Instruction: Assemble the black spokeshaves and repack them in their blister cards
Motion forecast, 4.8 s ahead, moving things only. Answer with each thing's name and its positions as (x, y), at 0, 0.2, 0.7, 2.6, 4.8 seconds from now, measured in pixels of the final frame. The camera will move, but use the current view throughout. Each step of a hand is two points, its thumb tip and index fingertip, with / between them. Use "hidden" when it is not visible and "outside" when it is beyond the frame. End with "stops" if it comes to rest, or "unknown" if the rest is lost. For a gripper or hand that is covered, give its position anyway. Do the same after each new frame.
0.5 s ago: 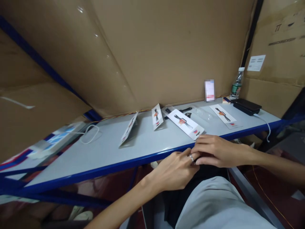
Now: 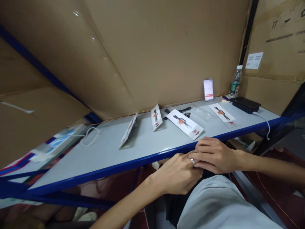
white printed backing card: (184, 124) (184, 124) (185, 124) (203, 121) hidden
clear plastic blister shell: hidden hidden hidden (155, 109) (175, 108)
black spokeshave body: hidden hidden hidden (155, 109) (177, 109)
left hand: (198, 174)/(193, 177) (200, 176)/(196, 177) (177, 127)/(175, 132) (140, 107)/(154, 101) (160, 102)/(167, 99)
right hand: (195, 164)/(190, 162) (195, 161)/(189, 158) (183, 123)/(191, 123) (224, 128)/(221, 133) unknown

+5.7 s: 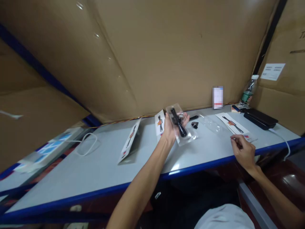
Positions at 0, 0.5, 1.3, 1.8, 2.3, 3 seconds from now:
clear plastic blister shell: (181, 125) (184, 150) (185, 150) (183, 151) (181, 152) (180, 150)
black spokeshave body: (178, 121) (184, 145) (185, 142) (183, 145) (182, 145) (181, 142)
left hand: (167, 112)/(179, 110) (180, 130)/(193, 134) (180, 127)/(192, 132) (182, 133)/(192, 139) (182, 132)/(191, 137) (177, 129)/(190, 132)
right hand: (233, 140)/(231, 140) (235, 145)/(232, 144) (233, 141)/(232, 141) (244, 194)/(245, 191) (250, 207)/(252, 211) (240, 188)/(247, 190)

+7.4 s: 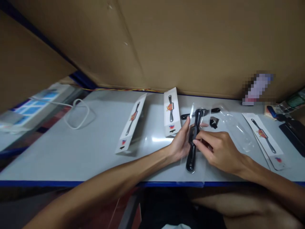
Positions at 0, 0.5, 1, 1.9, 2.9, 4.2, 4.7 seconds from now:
clear plastic blister shell: (194, 145) (199, 147) (195, 146) (195, 142) (164, 115) (237, 133) (221, 124)
black spokeshave body: (194, 136) (198, 138) (194, 140) (205, 139) (207, 147) (204, 137) (194, 127)
left hand: (190, 117)/(206, 121) (195, 119)/(205, 122) (195, 122)/(208, 129) (192, 120)/(195, 118) (164, 105)/(165, 96) (205, 145)/(197, 147) (198, 133)/(192, 139)
right hand: (197, 140)/(198, 147) (195, 142)/(196, 134) (192, 139)/(194, 132) (200, 132)/(197, 129) (201, 137)/(199, 137) (205, 125)/(205, 130) (230, 132)/(236, 138)

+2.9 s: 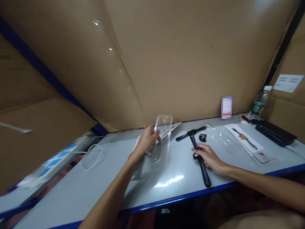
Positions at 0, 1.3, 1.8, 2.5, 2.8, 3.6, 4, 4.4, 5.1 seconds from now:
clear plastic blister shell: (161, 140) (216, 137) (206, 136) (215, 133) (214, 132) (219, 133) stops
black spokeshave body: (199, 156) (193, 147) (184, 142) (182, 142) (182, 141) (190, 142) (194, 151) (193, 152) (191, 149)
small silver thumbscrew: hidden hidden (181, 140) (180, 140) (180, 139) hidden hidden hidden (191, 147)
left hand: (160, 132)/(160, 126) (193, 151)/(191, 159) (186, 144)/(185, 152) (186, 144)/(185, 152) (186, 144)/(185, 152) (189, 149)/(187, 155) (193, 155)/(190, 162) (192, 156)/(189, 162) (189, 153)/(188, 159)
right hand: (192, 149)/(191, 151) (192, 138)/(193, 142) (216, 140)/(221, 143) (216, 141)/(219, 140) (219, 138)/(220, 136) (189, 144)/(193, 149) (195, 153)/(196, 151) (198, 152)/(193, 151) (200, 151)/(191, 148)

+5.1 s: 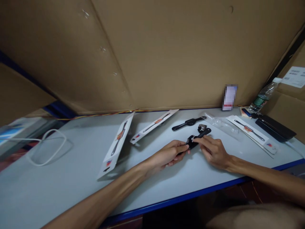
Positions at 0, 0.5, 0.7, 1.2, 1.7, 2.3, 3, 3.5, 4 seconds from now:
left hand: (191, 146)/(188, 153) (192, 146)/(189, 154) (192, 145)/(188, 154) (190, 146)/(189, 154) (191, 146)/(189, 154) (191, 146)/(189, 154) (193, 150)/(189, 159) (193, 148)/(187, 156) (194, 151)/(187, 154)
right hand: (202, 144)/(192, 141) (201, 145)/(190, 138) (202, 144)/(193, 143) (203, 142)/(193, 138) (202, 144)/(190, 140) (203, 144)/(192, 143) (196, 145)/(194, 145) (196, 145)/(194, 143) (194, 149)/(192, 147)

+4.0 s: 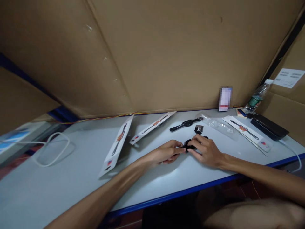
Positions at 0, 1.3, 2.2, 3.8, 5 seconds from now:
black spokeshave body: (189, 146) (188, 140) (192, 145) (187, 120) (187, 125)
left hand: (190, 150)/(184, 153) (182, 145)/(180, 148) (191, 150)/(183, 152) (175, 143)/(171, 152) unknown
right hand: (190, 148)/(188, 147) (194, 143)/(193, 148) (202, 139)/(197, 137) (191, 119)/(189, 120) (214, 127)/(215, 119)

